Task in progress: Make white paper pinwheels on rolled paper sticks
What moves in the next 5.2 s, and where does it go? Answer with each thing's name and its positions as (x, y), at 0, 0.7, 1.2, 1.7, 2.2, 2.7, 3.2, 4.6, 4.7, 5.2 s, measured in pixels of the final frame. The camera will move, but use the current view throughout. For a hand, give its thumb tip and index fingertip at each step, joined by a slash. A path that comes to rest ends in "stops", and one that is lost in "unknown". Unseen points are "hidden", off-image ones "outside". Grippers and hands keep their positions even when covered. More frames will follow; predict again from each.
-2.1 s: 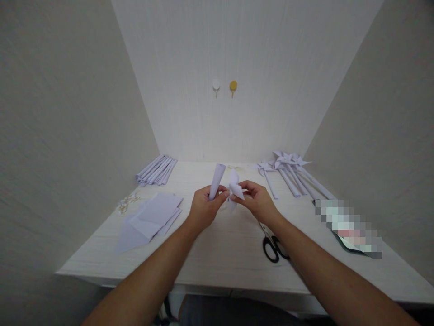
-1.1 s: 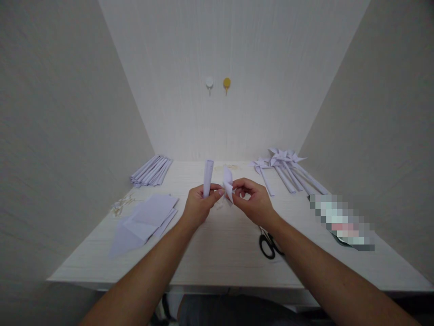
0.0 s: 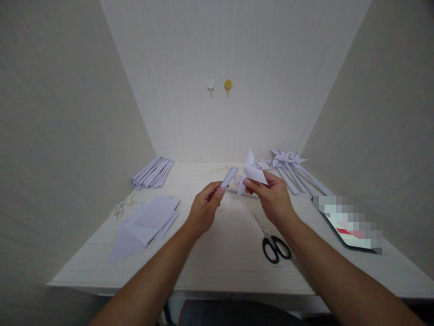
white paper pinwheel head: (250, 173) (243, 180) (237, 184) (229, 183) (215, 221) (215, 221) (215, 220) (234, 192) (235, 192) (231, 192)
rolled white paper stick: (226, 182) (218, 191) (221, 188) (221, 186) (217, 184) (195, 179) (188, 175) (215, 215) stops
left hand: (224, 188)/(229, 186) (224, 190)/(227, 183) (222, 189)/(226, 182) (221, 188)/(225, 180) (219, 186)/(221, 180) (200, 178)/(200, 172) (194, 177)/(193, 171) (236, 212)/(232, 188) (237, 213)/(232, 188) (230, 199)/(230, 191)
right hand: (244, 181)/(247, 180) (238, 189)/(242, 183) (234, 194)/(237, 183) (237, 197)/(237, 184) (230, 196)/(230, 194) (216, 222)/(214, 222) (220, 233)/(215, 219) (237, 196)/(238, 194) (238, 194)/(240, 194) (232, 197)/(234, 194)

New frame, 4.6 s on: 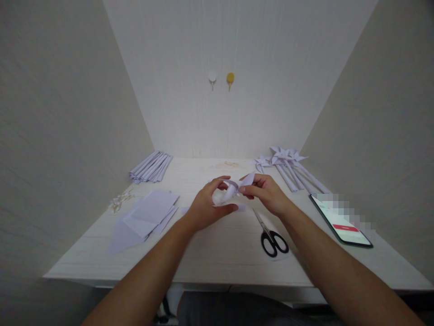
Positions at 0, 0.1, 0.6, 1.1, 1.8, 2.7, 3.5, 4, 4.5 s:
left hand: (236, 207)/(232, 183) (237, 208)/(232, 183) (231, 194)/(230, 186) (227, 189)/(227, 182) (228, 192)/(231, 181) (229, 195)/(233, 184) (228, 195)/(230, 194) stops
right hand: (238, 191)/(239, 189) (239, 189)/(241, 189) (233, 192)/(235, 189) (226, 192)/(230, 193) (233, 190)/(236, 196) (237, 190)/(241, 195) (233, 194)/(242, 195) (233, 195)/(234, 180) (232, 199)/(231, 190)

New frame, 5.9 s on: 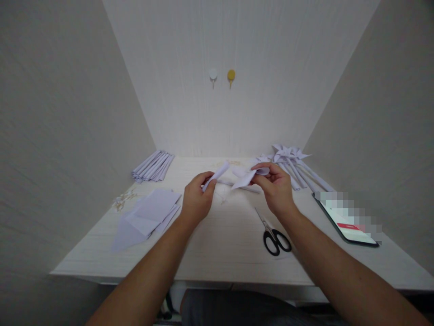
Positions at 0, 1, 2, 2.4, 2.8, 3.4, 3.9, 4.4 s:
white paper pinwheel head: (247, 178) (242, 180) (243, 183) (244, 188) (241, 190) (243, 183) stops
rolled white paper stick: (214, 178) (216, 171) (216, 176) (218, 185) (218, 188) (218, 188) (216, 176) hidden
left hand: (214, 180)/(215, 176) (218, 184)/(217, 181) (213, 177)/(223, 184) (215, 174)/(216, 203) (216, 176)/(214, 206) (226, 178)/(219, 189) (223, 179)/(221, 176) unknown
right hand: (249, 176)/(253, 171) (246, 178)/(249, 174) (247, 181)/(249, 174) (244, 193)/(248, 184) (244, 194)/(245, 185) (246, 183)/(249, 175) (247, 180)/(251, 174) (248, 181)/(251, 174)

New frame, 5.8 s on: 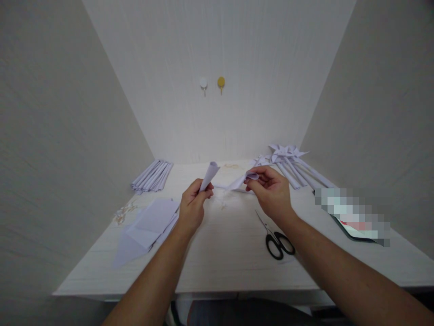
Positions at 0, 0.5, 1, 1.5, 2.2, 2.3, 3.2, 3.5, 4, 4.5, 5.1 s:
white paper pinwheel head: (241, 182) (241, 182) (238, 187) (235, 188) (236, 187) (236, 187) (240, 179) (240, 174) (240, 176) (240, 178) (237, 177)
rolled white paper stick: (207, 179) (206, 183) (211, 178) (217, 189) (222, 191) (223, 190) (222, 193) (221, 204) (220, 211) (229, 217) (231, 218)
left hand: (210, 191)/(212, 190) (206, 194)/(212, 192) (207, 180)/(219, 191) (214, 182)/(215, 208) (221, 186)/(219, 211) (222, 187)/(219, 212) (220, 186)/(224, 208) (225, 191)/(227, 209) (229, 197)/(231, 204) (239, 206)/(238, 209) (240, 206)/(239, 208)
right hand: (244, 179)/(248, 174) (245, 180)/(247, 175) (242, 186)/(244, 178) (240, 189)/(241, 182) (239, 189)/(241, 180) (239, 189)/(241, 180) (238, 184)/(245, 180) (237, 182)/(243, 178) (239, 177)/(246, 178) (243, 176)/(248, 180) (241, 177)/(242, 178)

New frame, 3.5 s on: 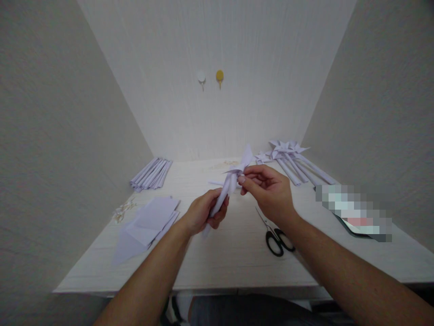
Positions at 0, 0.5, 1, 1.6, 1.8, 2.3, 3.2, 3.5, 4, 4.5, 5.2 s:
white paper pinwheel head: (239, 170) (239, 173) (241, 175) (238, 174) (237, 172) (234, 172) (199, 164) (193, 165) (212, 151) (251, 142) (263, 154)
rolled white paper stick: (220, 201) (219, 208) (230, 215) (233, 216) (234, 215) (233, 213) (217, 195) (214, 191) (227, 178) (264, 168) (272, 175)
left hand: (224, 188)/(226, 206) (229, 194)/(230, 202) (239, 203)/(237, 206) (239, 203)/(238, 205) (239, 202)/(239, 205) (239, 201)/(238, 204) (219, 185)/(219, 187) (215, 183)/(216, 186) (217, 186)/(218, 185) (224, 195)/(223, 193) (224, 195)/(223, 194)
right hand: (236, 179)/(242, 175) (238, 174)/(246, 174) (243, 173)/(247, 177) (240, 173)/(242, 174) (240, 175)/(239, 172) (239, 176)/(237, 172) (221, 201)/(230, 207) (220, 204)/(226, 206) (231, 189)/(236, 193) (264, 171)/(268, 175) (274, 173)/(278, 176)

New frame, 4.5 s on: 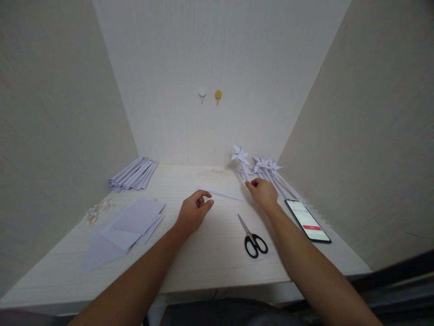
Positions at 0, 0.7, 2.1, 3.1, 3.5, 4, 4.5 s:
white paper pinwheel head: (239, 156) (247, 167) stops
rolled white paper stick: (248, 179) (253, 186) stops
left hand: (213, 201)/(211, 199) (213, 201)/(211, 200) (201, 198)/(202, 197) (136, 234)/(137, 225) (142, 233)/(137, 230) (152, 226)/(139, 223) (137, 218)/(136, 221)
right hand: (247, 182)/(250, 186) (255, 185)/(258, 188) (234, 189)/(235, 191) (235, 189)/(235, 190) (198, 209)/(196, 210) (180, 229)/(180, 229) (183, 229)/(182, 229)

